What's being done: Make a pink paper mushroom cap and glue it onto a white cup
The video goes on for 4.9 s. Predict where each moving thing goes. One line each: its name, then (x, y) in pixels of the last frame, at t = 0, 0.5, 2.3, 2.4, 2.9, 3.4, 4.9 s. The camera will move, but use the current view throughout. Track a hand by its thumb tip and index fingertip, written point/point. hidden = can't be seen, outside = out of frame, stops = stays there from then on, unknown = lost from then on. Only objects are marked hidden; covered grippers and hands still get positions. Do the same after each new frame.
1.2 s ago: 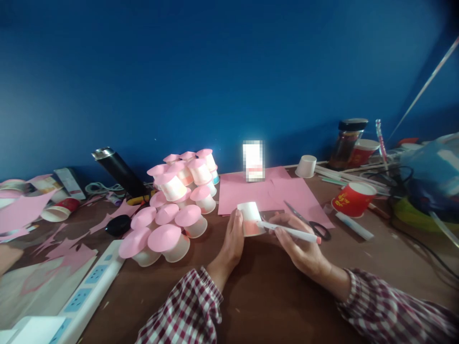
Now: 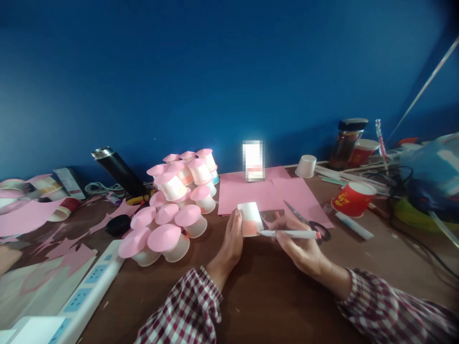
white marker with orange tip: (290, 234) (289, 231) (290, 233) (290, 232) (290, 233) (290, 230) (297, 222)
right hand: (274, 231)/(273, 234) (276, 228)/(273, 231) (274, 230)/(271, 230) (274, 230)/(271, 230) (275, 231)/(271, 231) (275, 228)/(273, 230) (285, 217)/(283, 226)

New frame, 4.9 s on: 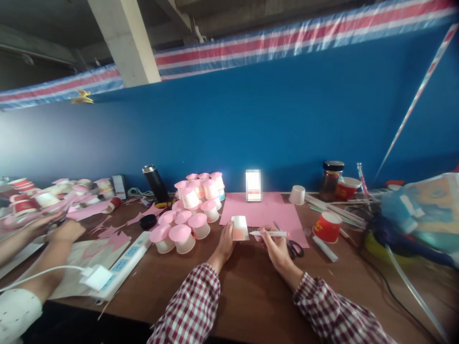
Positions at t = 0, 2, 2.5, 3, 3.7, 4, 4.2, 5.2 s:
white marker with orange tip: (270, 233) (271, 235) (272, 235) (267, 237) (268, 238) (263, 242) (263, 242) (265, 237)
right hand: (261, 228)/(261, 236) (263, 229)/(263, 238) (263, 230)/(264, 237) (259, 232)/(260, 240) (257, 234)/(257, 236) (251, 238)/(253, 239) (251, 239)/(252, 239) (256, 232)/(256, 235)

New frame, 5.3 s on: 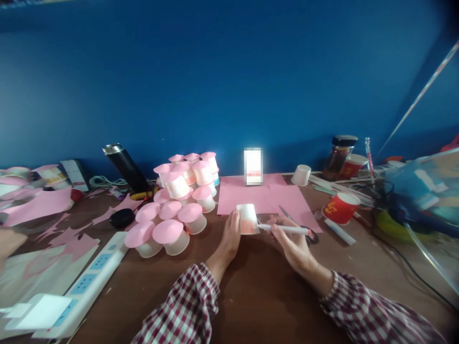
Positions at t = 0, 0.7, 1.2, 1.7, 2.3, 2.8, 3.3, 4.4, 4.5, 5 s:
left hand: (239, 211)/(240, 206) (237, 210)/(243, 208) (239, 210)/(246, 210) (240, 211)/(246, 209) (239, 210)/(246, 210) (241, 212)/(249, 209) (242, 212)/(251, 211) stops
right hand: (272, 225)/(270, 226) (267, 230)/(266, 232) (271, 226)/(269, 226) (271, 225)/(269, 226) (270, 227)/(268, 226) (269, 228)/(267, 227) (268, 227)/(266, 228) (267, 232)/(263, 231) stops

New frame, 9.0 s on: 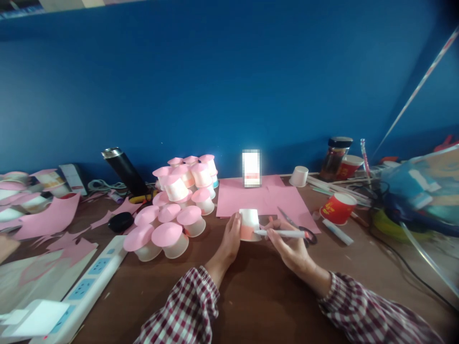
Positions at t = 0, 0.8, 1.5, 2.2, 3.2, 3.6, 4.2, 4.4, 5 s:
left hand: (239, 213)/(250, 216) (238, 213)/(247, 213) (236, 213)/(244, 213) (237, 213)/(244, 213) (238, 212)/(248, 216) (239, 213)/(244, 212) (240, 213)/(249, 214) (240, 212)/(248, 214) (237, 215)/(240, 211)
right hand: (269, 230)/(267, 234) (269, 230)/(268, 235) (266, 232)/(267, 240) (266, 233)/(266, 238) (267, 232)/(267, 238) (270, 228)/(269, 232) (268, 231)/(267, 235) (267, 231)/(265, 232) (276, 221)/(274, 228)

